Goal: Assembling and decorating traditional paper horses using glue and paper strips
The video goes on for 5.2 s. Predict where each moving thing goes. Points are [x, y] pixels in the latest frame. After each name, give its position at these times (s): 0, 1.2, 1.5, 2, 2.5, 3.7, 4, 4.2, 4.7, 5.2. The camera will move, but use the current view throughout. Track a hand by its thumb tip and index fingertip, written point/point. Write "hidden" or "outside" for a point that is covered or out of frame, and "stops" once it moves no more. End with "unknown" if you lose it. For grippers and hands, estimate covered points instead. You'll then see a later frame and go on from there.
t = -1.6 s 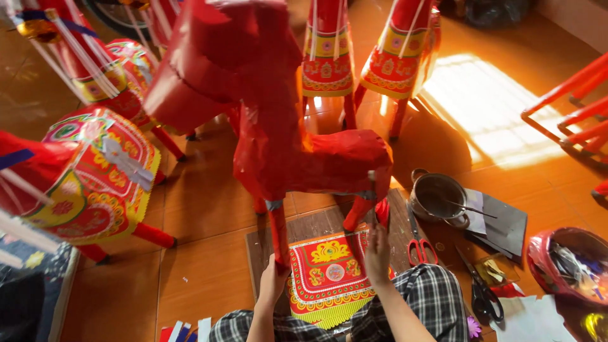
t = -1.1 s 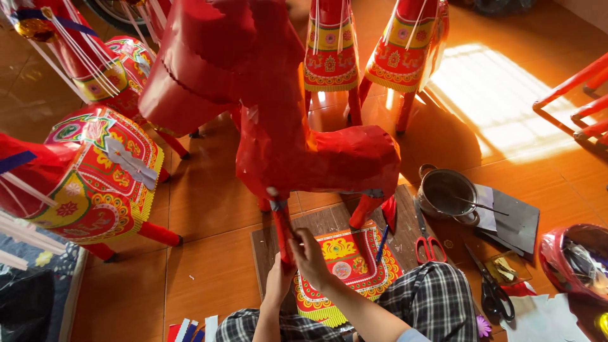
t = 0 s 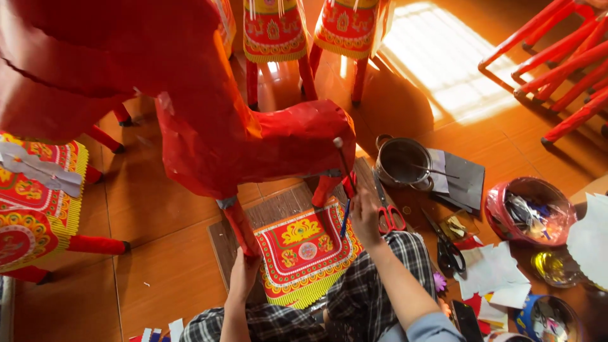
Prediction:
red paper horse: [220, 138] [242, 146] stops
thin glue stick applicator: [346, 169] [330, 240] [310, 253] [308, 234] [307, 234] [411, 185] stops
left hand: [261, 258]/[251, 246] [291, 297]/[280, 259] [292, 297]/[279, 261] [291, 293]/[278, 259] [291, 292]/[278, 260] [281, 288]/[273, 268] [244, 301]/[240, 287] [185, 327]/[180, 321] outside outside
right hand: [362, 195]/[357, 185] [355, 251]/[345, 241] [327, 263]/[321, 260] [329, 254]/[317, 240] [321, 260]/[315, 250] [431, 202]/[431, 191] [472, 265]/[468, 266] [414, 258]/[411, 255] [308, 289]/[305, 286] [306, 284]/[303, 284]

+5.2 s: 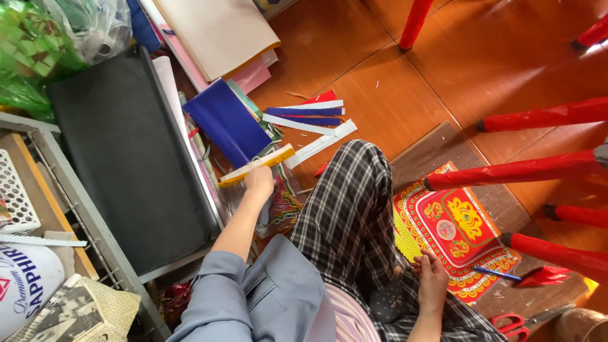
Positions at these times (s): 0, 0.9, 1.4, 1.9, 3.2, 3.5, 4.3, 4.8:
red and yellow patterned saddle paper: [447, 228] [447, 228] [447, 228] [447, 228] [443, 232] [458, 255] [599, 300] outside
grey paper stirrup cutout: hidden [286, 211] [446, 240] [458, 234] [450, 241] [452, 255] [600, 299] outside
left hand: [275, 180]/[267, 181] [316, 198]/[312, 196] [454, 233]/[455, 226] [465, 227]/[481, 222] [395, 259]/[402, 256] [453, 231]/[480, 229] outside/[597, 207] outside
right hand: [425, 255]/[422, 251] [424, 255]/[422, 249] [451, 245]/[451, 236] [440, 238]/[445, 239] [487, 261]/[490, 258] [482, 281]/[481, 277] outside outside

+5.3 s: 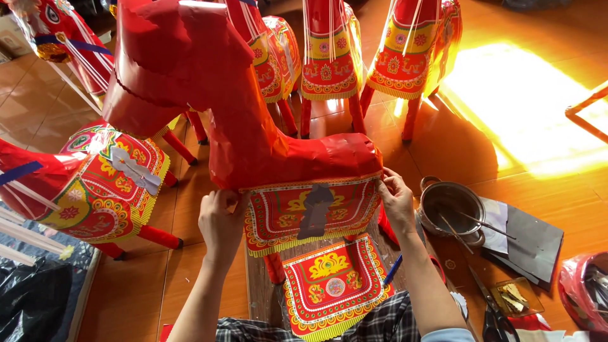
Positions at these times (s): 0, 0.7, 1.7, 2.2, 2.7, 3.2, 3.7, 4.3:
red paper horse: [264, 147] [264, 147] [264, 147] [264, 147] [264, 147] [264, 147] [261, 157] [268, 161]
left hand: [248, 194]/[235, 200] [341, 159]/[324, 147] [336, 158]/[322, 148] [336, 160]/[321, 150] [337, 159]/[323, 148] [330, 157]/[328, 133] [252, 205]/[196, 166] [262, 196]/[204, 153]
right hand: [375, 180]/[377, 186] [373, 180]/[377, 185] [372, 188]/[366, 180] [371, 168]/[378, 149] [360, 181]/[370, 169] [387, 223]/[383, 218] [369, 260]/[366, 260] [366, 272]/[365, 270]

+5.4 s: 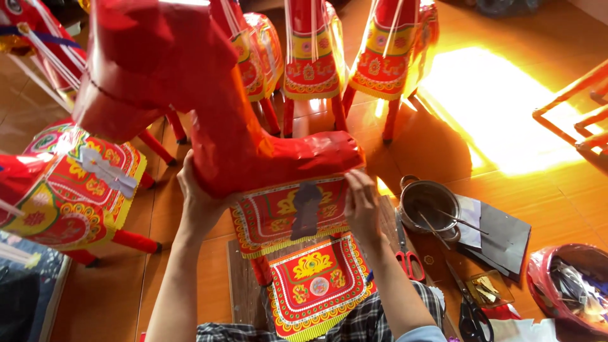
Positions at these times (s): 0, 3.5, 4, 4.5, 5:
red paper horse: [247, 152] [235, 153] stops
white paper rein strip: hidden outside [190, 293] [202, 236] [176, 160]
left hand: [243, 198]/[189, 150] [184, 333]/[182, 335] [168, 284]/[166, 281] [178, 210]/[170, 198] [151, 102]/[131, 89]

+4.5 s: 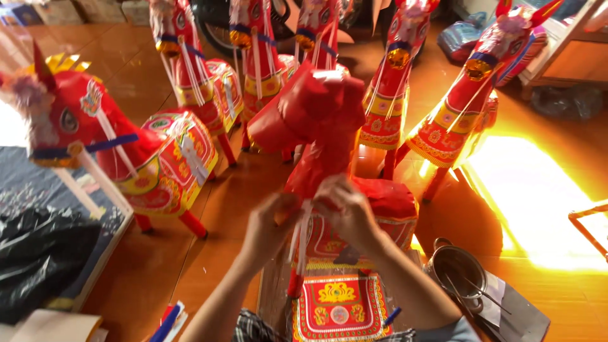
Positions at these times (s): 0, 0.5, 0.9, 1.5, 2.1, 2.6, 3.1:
white paper rein strip: [301, 236] [308, 173] [314, 164] [317, 162] [307, 153] stops
left hand: [303, 210]/[299, 200] [327, 132]/[322, 122] [328, 128]/[326, 118] [331, 126]/[326, 113] [329, 258]/[332, 255] outside/[356, 335] outside/[367, 340]
right hand: [312, 199]/[313, 197] [331, 118]/[339, 114] [335, 115]/[352, 99] [331, 115]/[359, 70] [434, 298]/[434, 298] outside outside

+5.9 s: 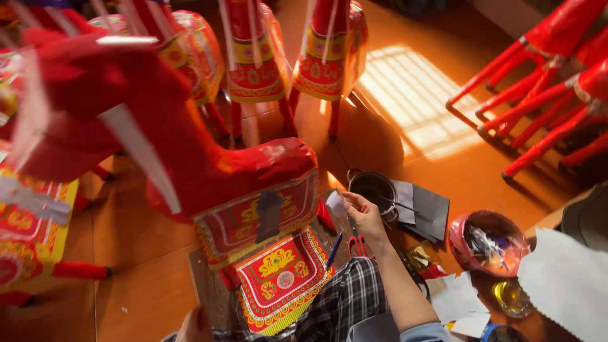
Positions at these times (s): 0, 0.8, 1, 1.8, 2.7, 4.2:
small printed paper ornament: [335, 203] [190, 291] [157, 272] [114, 110] [108, 128] hidden
left hand: [211, 308]/[206, 297] [199, 287]/[186, 293] [167, 275]/[157, 278] [114, 121]/outside [20, 190]/outside outside
right hand: [344, 205]/[341, 193] [206, 292]/[196, 274] [177, 251]/[173, 251] [124, 91]/[135, 81] [214, 106]/[225, 71] [211, 337]/[202, 332]

